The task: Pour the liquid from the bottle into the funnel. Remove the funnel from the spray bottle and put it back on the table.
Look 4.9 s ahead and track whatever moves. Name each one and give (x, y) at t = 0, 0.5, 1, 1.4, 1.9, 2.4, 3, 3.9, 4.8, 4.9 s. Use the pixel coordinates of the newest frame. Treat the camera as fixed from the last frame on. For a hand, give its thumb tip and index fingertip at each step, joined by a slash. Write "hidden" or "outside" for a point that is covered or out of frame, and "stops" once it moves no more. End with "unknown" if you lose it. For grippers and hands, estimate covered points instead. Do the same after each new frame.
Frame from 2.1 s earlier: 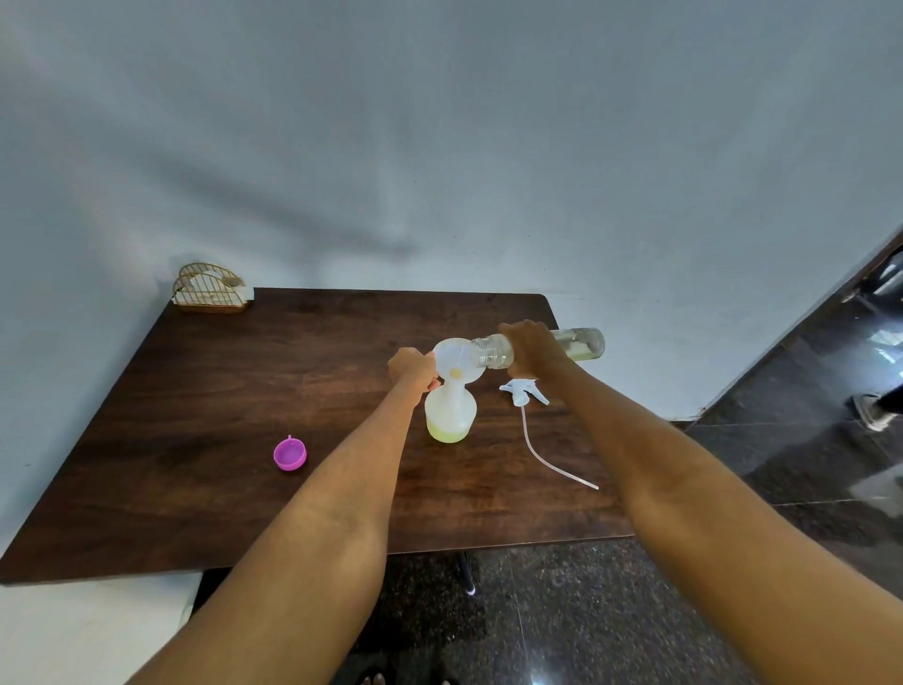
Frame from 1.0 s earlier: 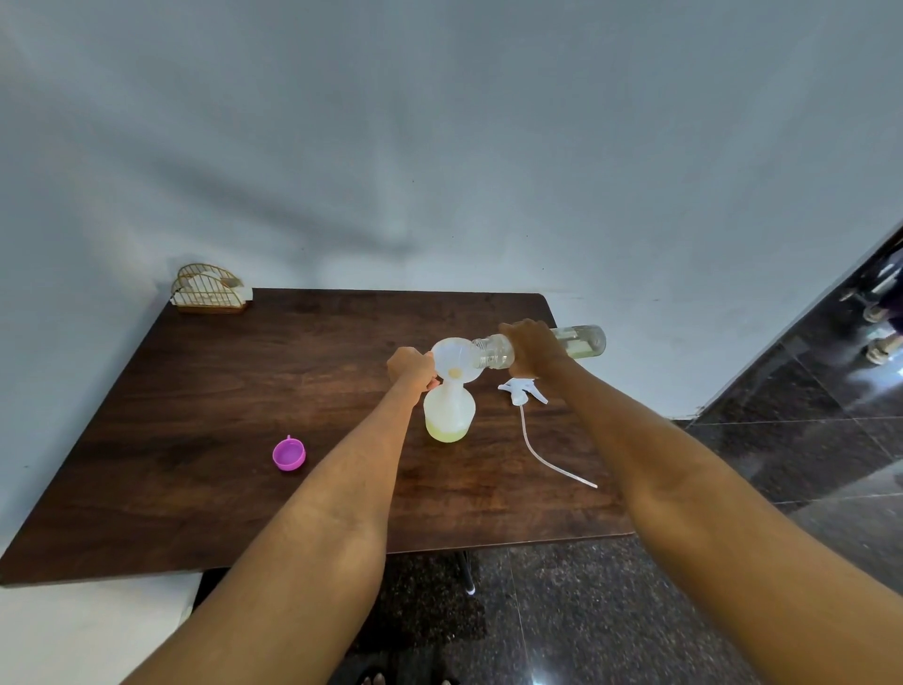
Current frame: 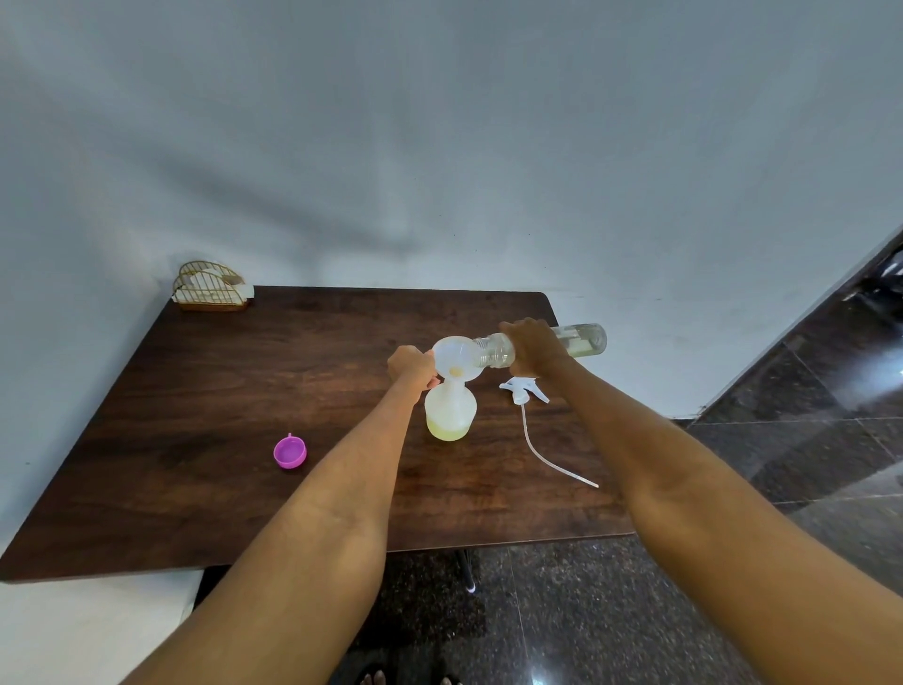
clear bottle: (540, 345) (541, 344) (540, 346) (524, 358) (525, 360) (521, 366) (483, 403) (351, 403) (346, 391) (346, 391)
left hand: (428, 353)/(424, 356) (426, 353)/(422, 356) (427, 352)/(426, 357) (428, 352)/(427, 357) (426, 352)/(424, 358) (428, 344)/(428, 360) (407, 405)/(408, 409) (284, 449)/(296, 450) (310, 462)/(286, 424) (328, 466)/(290, 422)
right hand: (504, 362)/(505, 337) (507, 362)/(507, 340) (503, 363)/(506, 341) (503, 370)/(505, 346) (497, 361)/(502, 343) (496, 368)/(502, 350) (454, 405)/(457, 386) (327, 414)/(345, 384) (366, 431)/(392, 418) (361, 440)/(383, 425)

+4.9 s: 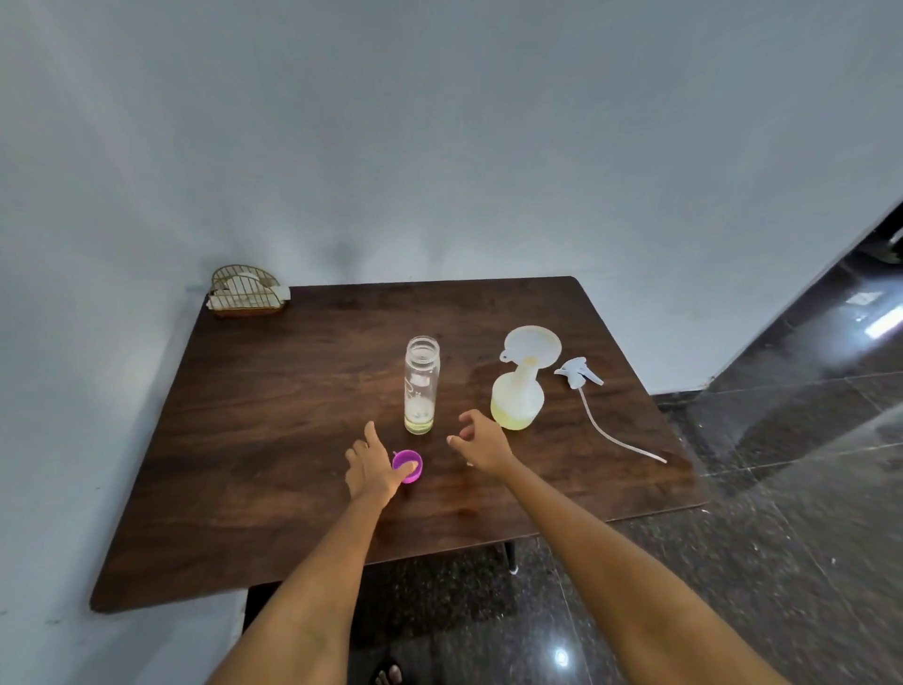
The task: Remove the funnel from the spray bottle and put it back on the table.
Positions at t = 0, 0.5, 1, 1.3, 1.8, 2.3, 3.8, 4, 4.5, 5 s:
pink bottle cap: (406, 466) (428, 473) (458, 379) (437, 340) (429, 340) (429, 346) (437, 339) (453, 340) (434, 341) (438, 340)
left hand: (412, 464)/(366, 423) (436, 484)/(416, 460) (395, 413)/(395, 422) (428, 399)/(394, 360) (450, 371)/(429, 350) (440, 381)/(423, 360) (446, 377)/(426, 360) (455, 381)/(436, 359) (445, 378)/(425, 360) (444, 375)/(424, 360)
right hand: (447, 436)/(461, 419) (437, 485)/(441, 448) (426, 390)/(439, 356) (432, 355)/(420, 318) (435, 347)/(412, 338) (425, 364)/(410, 335) (421, 316)/(413, 304) (419, 300)/(426, 295) (422, 340)/(412, 306) (415, 311)/(420, 301)

